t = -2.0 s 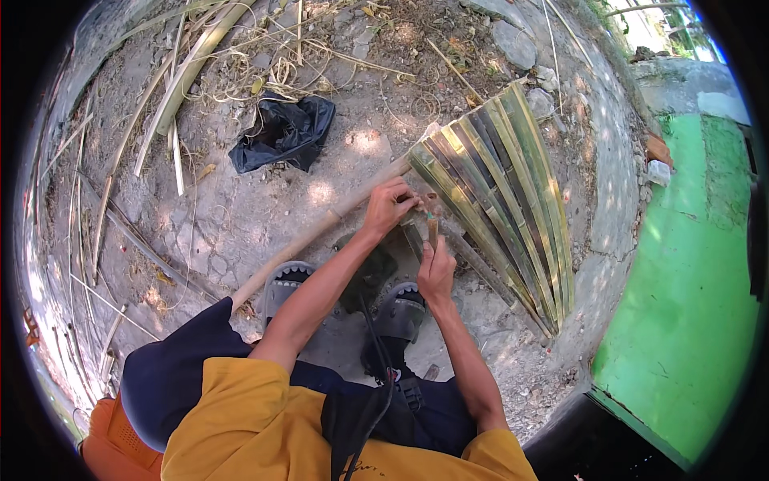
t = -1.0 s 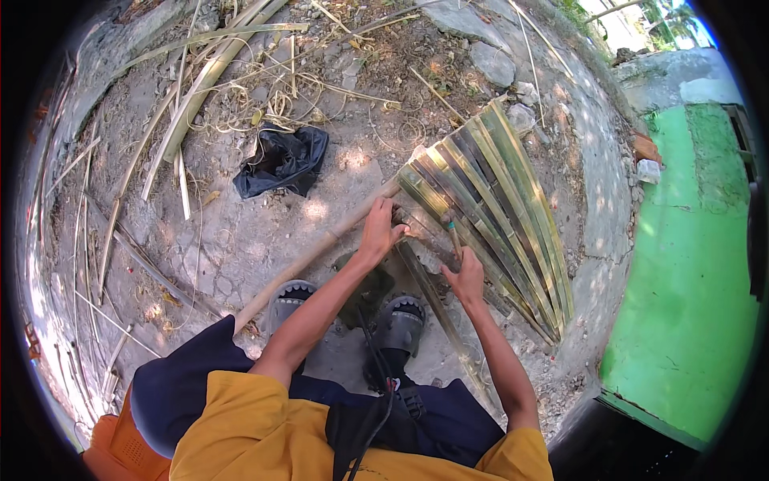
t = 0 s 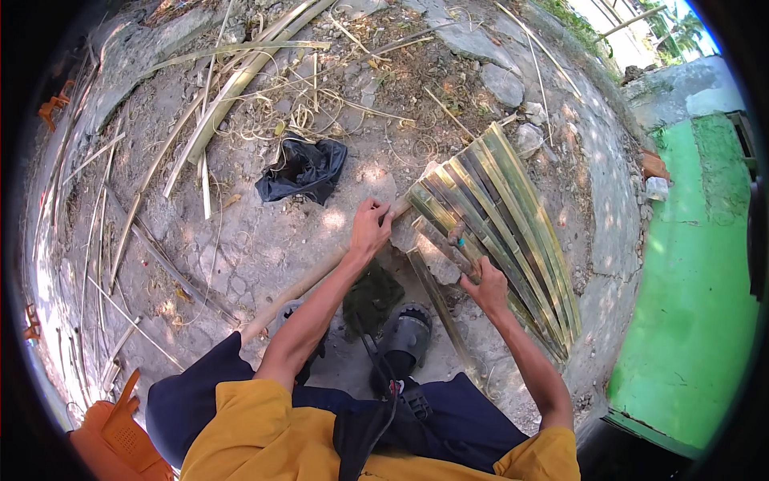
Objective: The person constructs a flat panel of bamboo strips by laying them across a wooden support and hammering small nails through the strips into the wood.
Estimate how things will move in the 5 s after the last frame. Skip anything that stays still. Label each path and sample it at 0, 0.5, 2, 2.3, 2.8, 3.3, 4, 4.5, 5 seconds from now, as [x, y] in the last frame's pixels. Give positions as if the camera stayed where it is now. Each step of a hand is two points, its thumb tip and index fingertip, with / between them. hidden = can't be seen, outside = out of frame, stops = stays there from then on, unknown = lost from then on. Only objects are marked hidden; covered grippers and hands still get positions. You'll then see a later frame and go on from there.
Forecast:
hammer with teal-trimmed wooden handle: [467, 251] [471, 245] [448, 248] [434, 250] [421, 244] [420, 246] [438, 249] [438, 247] [434, 242]
single dark bamboo strip: [488, 286] [487, 279] [478, 276] stops
left hand: [392, 210]/[389, 201] [398, 219]/[395, 204] [408, 221]/[400, 206] [410, 222]/[400, 208] stops
right hand: [464, 273]/[478, 260] [464, 268]/[481, 258] [448, 260]/[459, 254] [433, 259]/[437, 257] [423, 257]/[425, 257] [421, 257]/[424, 255] [428, 254]/[431, 253] stops

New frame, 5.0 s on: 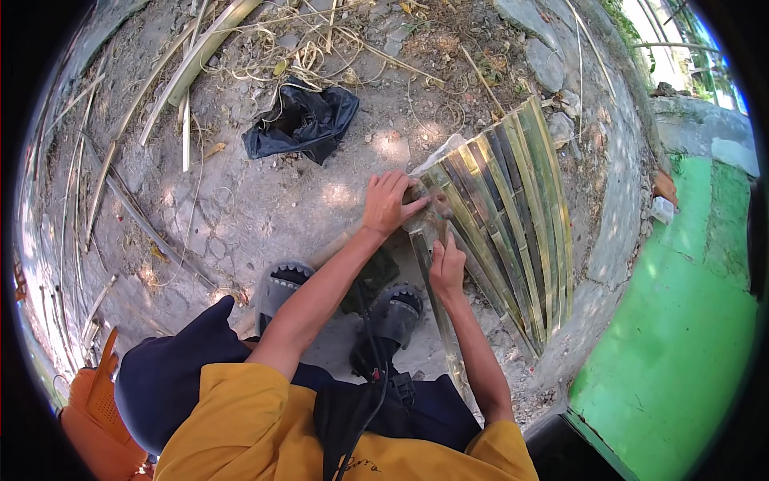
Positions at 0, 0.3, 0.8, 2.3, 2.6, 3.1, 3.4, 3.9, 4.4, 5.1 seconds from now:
hammer with teal-trimmed wooden handle: [442, 226] [448, 235] [445, 231] [437, 227] [437, 227] [464, 239] [450, 230] [451, 225] [484, 207] [428, 226]
left hand: [425, 198]/[412, 183] [426, 198]/[413, 183] [423, 200]/[412, 183] [427, 198]/[414, 182] [425, 197]/[413, 181] [426, 196]/[413, 180] [426, 198]/[414, 182] [426, 197]/[412, 181] [422, 198]/[412, 181] [412, 178]/[397, 173]
right hand: [437, 239]/[439, 234] [437, 239]/[439, 235] [436, 239]/[437, 234] [438, 240]/[436, 235] [437, 237]/[436, 236] [437, 236]/[437, 232] [435, 237]/[436, 231] [437, 235]/[436, 228] [470, 215]/[459, 214] [413, 232]/[411, 230]

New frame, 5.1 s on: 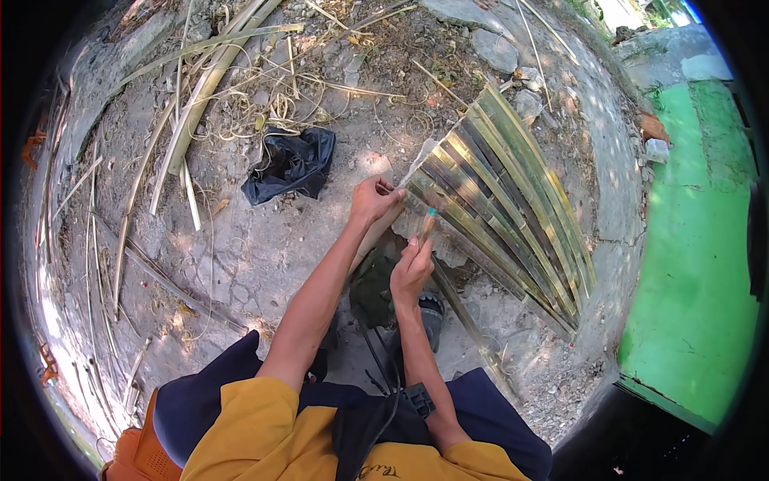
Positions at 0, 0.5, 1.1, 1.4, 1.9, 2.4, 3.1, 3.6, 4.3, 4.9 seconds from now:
hammer with teal-trimmed wooden handle: [427, 227] [416, 229] [417, 231] [423, 226] [517, 264] [520, 257] [421, 227] [448, 233] [433, 215] [461, 222]
left hand: [404, 189]/[390, 188] [406, 188]/[391, 189] [409, 187]/[395, 188] [408, 188]/[394, 193] [459, 253]/[467, 239] [397, 243]/[405, 238] [385, 231]/[368, 231] [395, 221]/[380, 223] [392, 217]/[375, 213] [390, 214]/[376, 213]
right hand: [414, 236]/[413, 236] [410, 237]/[413, 237] [405, 239]/[410, 239] [414, 237]/[415, 237] [503, 258]/[488, 262] [512, 254]/[499, 259] [411, 235]/[411, 237] [434, 238]/[432, 241] [423, 223]/[423, 226] [436, 221]/[438, 220]

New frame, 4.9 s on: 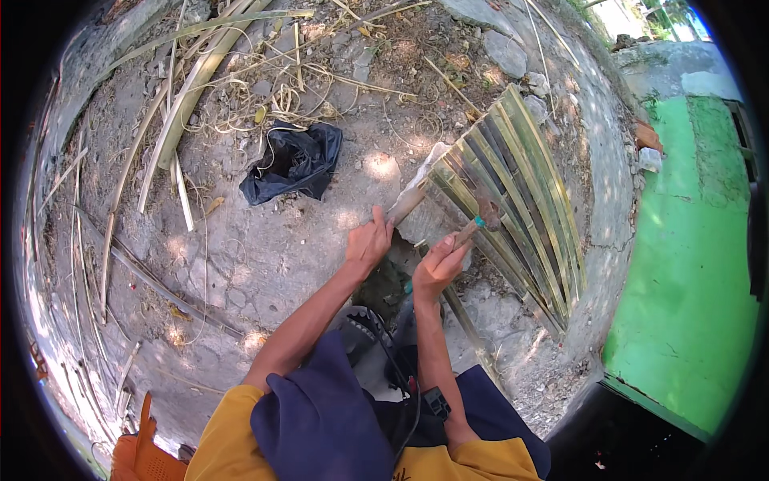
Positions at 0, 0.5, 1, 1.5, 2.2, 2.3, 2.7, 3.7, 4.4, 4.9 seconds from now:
hammer with teal-trimmed wooden handle: [467, 232] [442, 222] [448, 229] [446, 225] [450, 237] [447, 237] [435, 221] [424, 214] [439, 208] [437, 208]
right hand: [443, 230]/[444, 228] [433, 228]/[433, 229] [436, 230]/[438, 229] [429, 231]/[429, 233] [439, 243]/[435, 247] [434, 243]/[429, 249] [422, 230]/[423, 234] [414, 221]/[423, 216] [421, 215]/[432, 209] [422, 215]/[425, 217]

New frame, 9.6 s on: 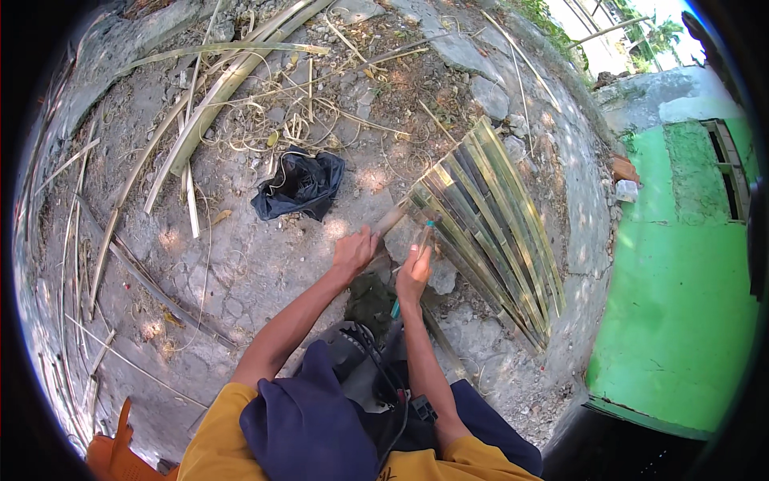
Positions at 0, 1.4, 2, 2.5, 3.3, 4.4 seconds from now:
hammer with teal-trimmed wooden handle: [424, 237] [461, 231] [446, 238] [449, 245] [457, 239] [460, 236]
bamboo strip panel nailed to a wooden pole: [490, 225] [504, 227] [504, 225] hidden hidden [497, 211]
left hand: [379, 232]/[364, 232] [406, 246]/[388, 239] [394, 250]/[393, 227] unknown
right hand: [415, 242]/[417, 245] [454, 235]/[452, 242] [444, 247]/[446, 245] [450, 249]/[456, 240] [459, 241]/[462, 233] [461, 242]/[465, 234]

